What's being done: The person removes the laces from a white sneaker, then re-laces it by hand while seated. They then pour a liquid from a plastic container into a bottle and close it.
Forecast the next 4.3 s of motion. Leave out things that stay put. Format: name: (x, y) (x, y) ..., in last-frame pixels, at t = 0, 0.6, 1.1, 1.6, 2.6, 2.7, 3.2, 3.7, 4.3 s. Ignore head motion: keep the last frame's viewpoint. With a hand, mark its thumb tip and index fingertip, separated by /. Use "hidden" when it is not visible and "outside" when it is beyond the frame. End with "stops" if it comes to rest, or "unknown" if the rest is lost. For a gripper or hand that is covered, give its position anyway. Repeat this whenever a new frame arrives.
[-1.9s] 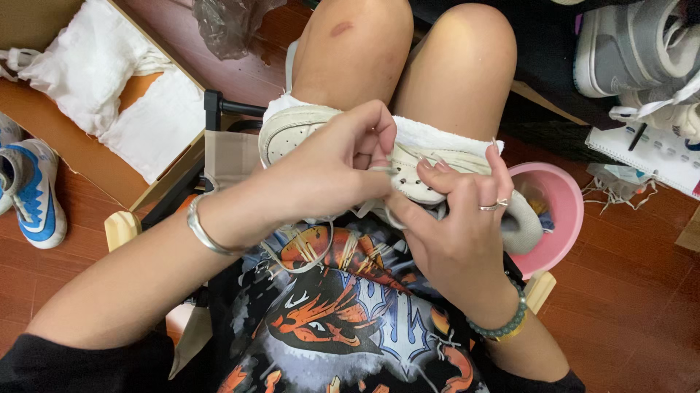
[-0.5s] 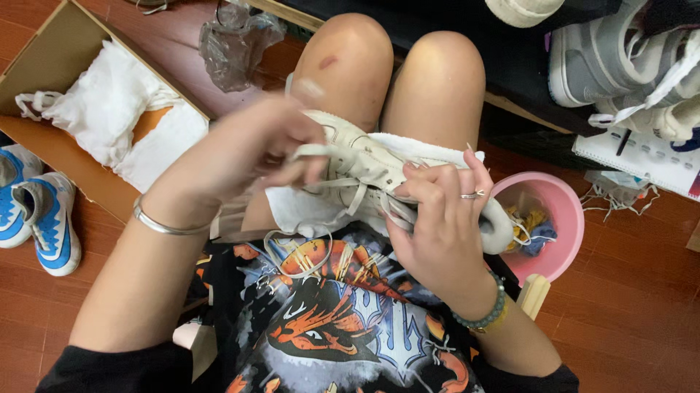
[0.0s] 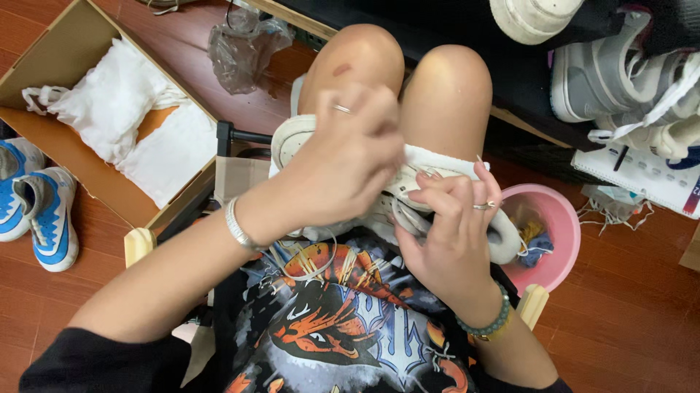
white sneaker: (402, 183) (401, 185) (388, 179) (374, 186) (382, 196) (382, 196) (391, 186) stops
white shoelace: (328, 238) (378, 212) (341, 186) (329, 227) (383, 248) (399, 257) (429, 238) (432, 242) (382, 227)
left hand: (399, 158)/(387, 149) (387, 178)/(393, 161) (263, 123)/(250, 90) (337, 210)/(338, 191) (414, 379)/(418, 351) (399, 341)/(411, 311) (346, 225)/(355, 206) (343, 231)/(361, 219) (351, 265)/(336, 236)
right hand: (396, 212)/(420, 189) (397, 213)/(416, 189) (383, 223)/(378, 199) (370, 224)/(362, 209) (428, 292)/(423, 266) (452, 274)/(460, 264) (489, 249)/(493, 246) (440, 242)/(459, 218) (416, 245)/(451, 219)

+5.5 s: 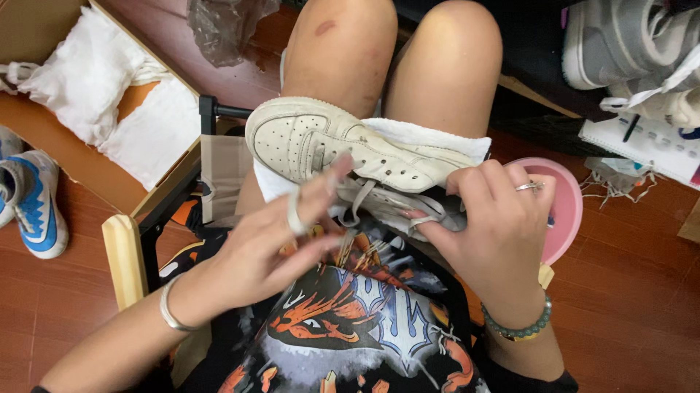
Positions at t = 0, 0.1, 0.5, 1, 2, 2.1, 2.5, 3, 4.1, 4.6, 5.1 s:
white shoelace: (359, 199) (349, 195) (344, 181) (357, 203) (348, 171) (343, 178) (337, 237) (332, 216) (346, 238) (341, 181) (342, 186)
left hand: (340, 247)/(341, 180) (329, 218)/(344, 170) (333, 215)/(346, 182) (341, 254)/(338, 247) (333, 196)/(354, 161) (326, 199)/(336, 183) (295, 301)/(300, 307) (303, 361)/(316, 310) (353, 176)/(362, 154) (325, 187)/(329, 174) (314, 209)/(328, 216)
right hand: (415, 215)/(453, 194) (415, 213)/(455, 193) (420, 213)/(457, 194) (420, 215)/(458, 192) (415, 211)/(456, 189) (413, 209)/(463, 183) (412, 204)/(474, 180) (412, 205)/(464, 181) (409, 205)/(462, 189) (417, 207)/(462, 187) (420, 202)/(470, 187)

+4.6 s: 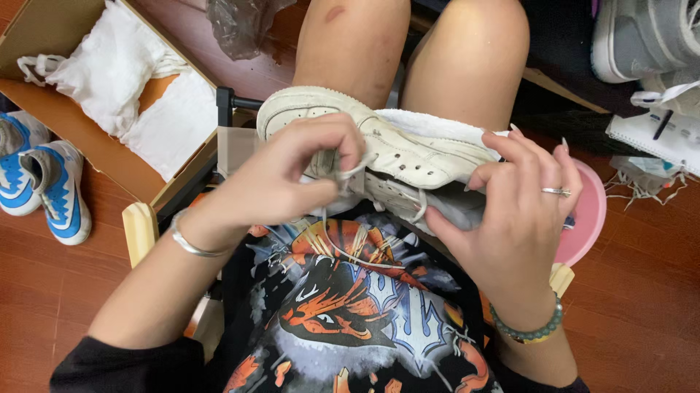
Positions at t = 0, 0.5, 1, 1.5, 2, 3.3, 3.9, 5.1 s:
white shoelace: (350, 177) (351, 181) (366, 177) (369, 180) (375, 175) (347, 153) (343, 191) (359, 171)
left hand: (334, 183)/(338, 169) (321, 204)/(335, 212) (333, 123)/(337, 93) (353, 133)/(362, 54) (362, 141)/(387, 86) (325, 151)/(345, 172) (311, 260)/(325, 210) (362, 178)/(345, 172)

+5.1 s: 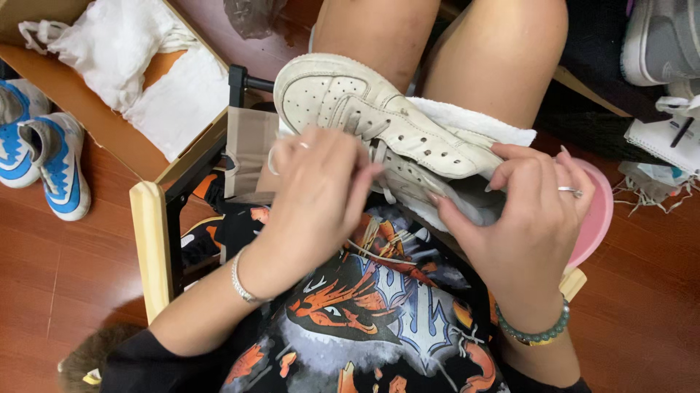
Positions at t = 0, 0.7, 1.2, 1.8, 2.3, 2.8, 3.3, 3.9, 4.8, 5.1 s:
white sneaker: (409, 142) (412, 140) (411, 140) (413, 144) (412, 147) (411, 150) (415, 145) (416, 150) (394, 158) (404, 158)
white shoelace: (375, 164) (383, 166) (387, 185) (387, 176) (368, 169) (378, 169) (368, 157) (365, 167) (346, 213) (352, 210)
left hand: (377, 170)/(361, 164) (369, 155)/(355, 134) (364, 160)/(373, 146) (375, 181)/(355, 164) (349, 186)/(343, 175) (340, 189)/(344, 178) (346, 197)/(329, 179) (357, 234)/(329, 222) (369, 227)/(388, 124) (354, 182)/(390, 123)
right hand: (444, 195)/(497, 186) (443, 195)/(499, 186) (441, 194)/(498, 181) (446, 191)/(499, 184) (449, 194)/(507, 186) (449, 192)/(505, 190) (448, 187)/(506, 188) (448, 191)/(510, 183) (360, 195)/(368, 191) (347, 234)/(353, 225)

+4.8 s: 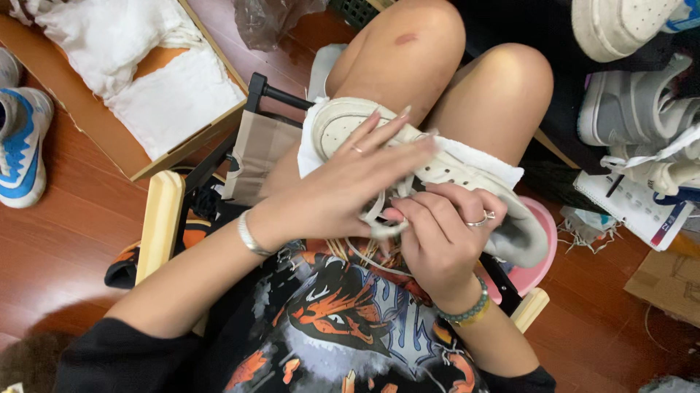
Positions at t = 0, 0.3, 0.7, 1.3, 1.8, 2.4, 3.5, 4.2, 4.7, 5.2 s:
white sneaker: (432, 177) (434, 178) (434, 181) (432, 181) (432, 178) (429, 177) (430, 177) (440, 173) (450, 183) (447, 179)
white shoelace: (377, 221) (387, 219) (374, 234) (383, 206) (353, 243) (363, 213) (379, 242) (402, 195) (413, 195) (379, 227)
left hand: (395, 237)/(438, 146) (379, 193)/(431, 145) (388, 204)/(430, 150) (383, 195)/(429, 150) (384, 207)/(431, 145) (374, 185)/(397, 159) (406, 182)/(420, 165) (419, 183)/(407, 178) (420, 181)/(400, 198) (428, 166)/(408, 142)
right hand: (392, 206)/(401, 203) (377, 241)/(388, 233) (343, 352)/(354, 309) (396, 223)/(382, 208) (339, 360)/(317, 348) (393, 217)/(395, 185) (401, 216)/(419, 187) (409, 215)/(424, 192) (424, 204)/(442, 207) (420, 204)/(435, 208)

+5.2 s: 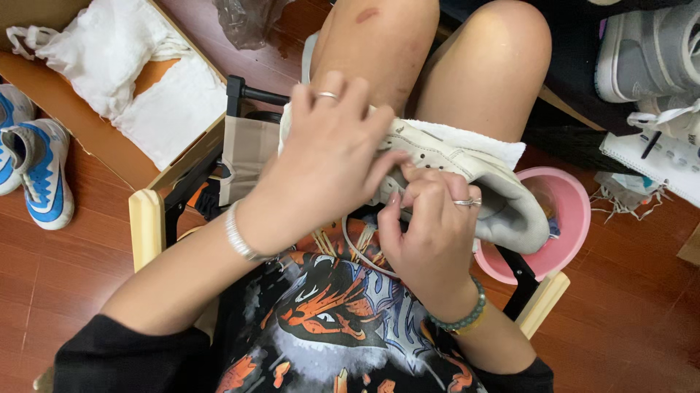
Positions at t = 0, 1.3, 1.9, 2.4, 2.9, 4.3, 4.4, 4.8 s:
white sneaker: (421, 166) (409, 175) (402, 176) (399, 172) (395, 175) (406, 166) stops
white shoelace: (355, 224) (380, 190) (346, 222) (346, 205) (345, 191) (388, 206) (390, 207) (371, 196)
left hand: (399, 155)/(375, 131) (364, 209)/(401, 127) (370, 201)/(395, 123) (366, 214)/(381, 96) (323, 182)/(320, 173) (357, 190)/(365, 167) (356, 206)/(363, 178) (351, 181)/(366, 166)
right hand: (398, 195)/(410, 198) (404, 206)/(408, 203) (334, 273)/(323, 257) (359, 226)/(348, 229) (397, 253)/(374, 216) (411, 198)/(416, 196) (408, 195)/(416, 195) (407, 197)/(427, 202)

